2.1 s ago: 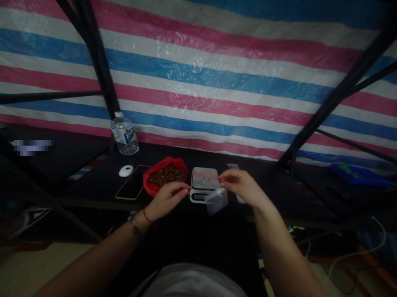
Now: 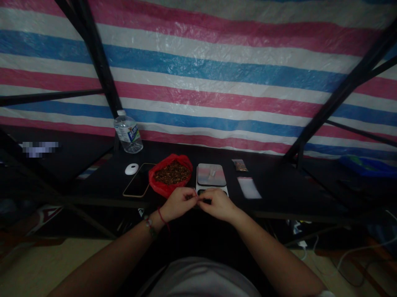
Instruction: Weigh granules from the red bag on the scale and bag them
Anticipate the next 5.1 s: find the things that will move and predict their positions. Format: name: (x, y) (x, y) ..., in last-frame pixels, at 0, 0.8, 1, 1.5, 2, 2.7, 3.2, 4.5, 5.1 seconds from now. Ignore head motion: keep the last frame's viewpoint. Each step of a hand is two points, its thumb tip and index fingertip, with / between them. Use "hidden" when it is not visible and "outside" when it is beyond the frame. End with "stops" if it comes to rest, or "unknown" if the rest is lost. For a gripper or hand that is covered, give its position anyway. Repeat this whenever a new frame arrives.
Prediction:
small clear zip bag: (198, 199) (200, 197) (200, 197) (200, 194) (199, 195) (189, 196) (189, 204) (182, 192) (185, 194)
left hand: (198, 199)/(197, 205) (195, 197)/(192, 204) (197, 198)/(196, 205) (200, 201)/(200, 199) (206, 211)/(206, 185) (194, 205)/(194, 191) (190, 214)/(195, 203) (185, 196)/(186, 190) (187, 200)/(188, 190)
right hand: (200, 203)/(198, 205) (208, 196)/(205, 197) (204, 200)/(197, 200) (204, 196)/(195, 195) (203, 196)/(197, 198) (194, 177)/(187, 178) (165, 179)/(159, 178) (180, 177)/(174, 178) (207, 200)/(208, 184)

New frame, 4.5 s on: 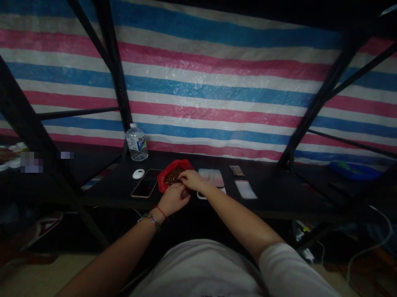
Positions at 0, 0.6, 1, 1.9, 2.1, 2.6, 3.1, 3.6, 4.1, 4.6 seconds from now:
small clear zip bag: (185, 194) (188, 196) (191, 200) (189, 204) (189, 203) (189, 201) (189, 197) stops
left hand: (188, 195)/(189, 190) (190, 199)/(191, 191) (194, 204)/(194, 197) (191, 206)/(191, 201) (191, 206)/(190, 202) (191, 204)/(192, 198) stops
right hand: (183, 179)/(177, 180) (208, 199)/(209, 185) (209, 204)/(210, 189) (179, 186)/(173, 183) (179, 186)/(171, 184) (181, 181)/(176, 180) (182, 183)/(177, 181) (181, 184)/(177, 182) (183, 182)/(178, 181) (185, 179)/(182, 178)

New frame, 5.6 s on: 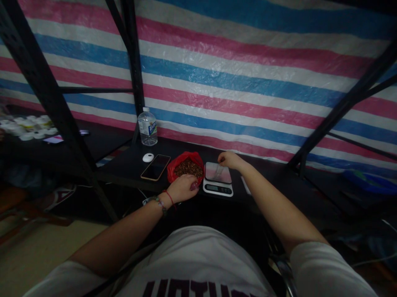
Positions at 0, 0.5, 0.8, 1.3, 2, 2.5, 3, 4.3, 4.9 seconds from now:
small clear zip bag: (194, 185) (194, 185) (194, 185) (189, 174) (191, 183) (183, 180) (185, 183) (196, 182) (198, 190)
left hand: (197, 189)/(196, 187) (197, 188)/(195, 188) (197, 188)/(196, 187) (195, 177)/(195, 171) (192, 185)/(193, 184) (186, 167)/(187, 167) (193, 173)/(193, 172) (200, 188)/(205, 177) (201, 191)/(206, 187)
right hand: (222, 165)/(218, 163) (222, 165)/(219, 164) (221, 165)/(218, 164) (221, 161)/(217, 160) (194, 176)/(190, 176) (195, 162)/(188, 162) unknown

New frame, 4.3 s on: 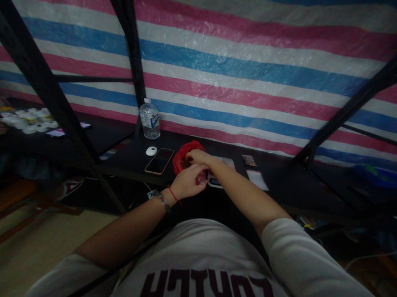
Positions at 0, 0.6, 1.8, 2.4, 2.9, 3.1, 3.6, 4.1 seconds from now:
small clear zip bag: (201, 177) (203, 184) (197, 175) (196, 175) (195, 174) (196, 173) (196, 170) (200, 178)
left hand: (204, 182)/(210, 171) (206, 186)/(211, 181) (200, 177)/(205, 170) (199, 176)/(203, 170) (199, 176)/(203, 169) (200, 175)/(203, 166) (202, 175)/(200, 159) (209, 185)/(205, 164)
right hand: (190, 163)/(185, 162) (191, 159)/(186, 159) (226, 156)/(223, 154) (227, 158)/(223, 156) (225, 159)/(223, 157) (226, 157)/(224, 158) (219, 165)/(214, 165) (195, 191)/(192, 172)

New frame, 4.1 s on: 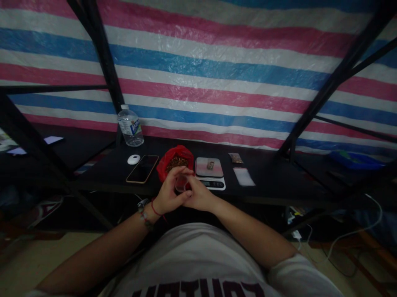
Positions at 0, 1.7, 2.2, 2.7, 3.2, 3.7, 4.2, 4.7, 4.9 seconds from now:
small clear zip bag: (182, 183) (244, 175) stops
left hand: (190, 189)/(186, 168) (182, 174)/(184, 172) (179, 170)/(182, 171) (176, 165)/(183, 166) (209, 158)/(213, 159) (211, 160)/(215, 160) (211, 160)/(216, 161) (200, 159)/(202, 159) (201, 159)/(202, 160)
right hand: (178, 197)/(174, 177) (249, 168)/(244, 164) (244, 170)/(239, 166) stops

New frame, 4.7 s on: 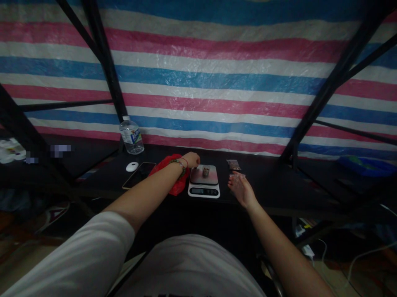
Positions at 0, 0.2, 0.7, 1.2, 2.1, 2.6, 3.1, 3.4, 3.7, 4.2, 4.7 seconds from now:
left hand: (196, 166)/(198, 166) (197, 166)/(199, 167) (208, 167)/(211, 165) (209, 170)/(211, 165) (173, 177)/(177, 177) (175, 179)/(178, 177) (174, 180)/(179, 179) (172, 175)/(178, 174) (174, 179)/(179, 178) (175, 177)/(178, 177) unknown

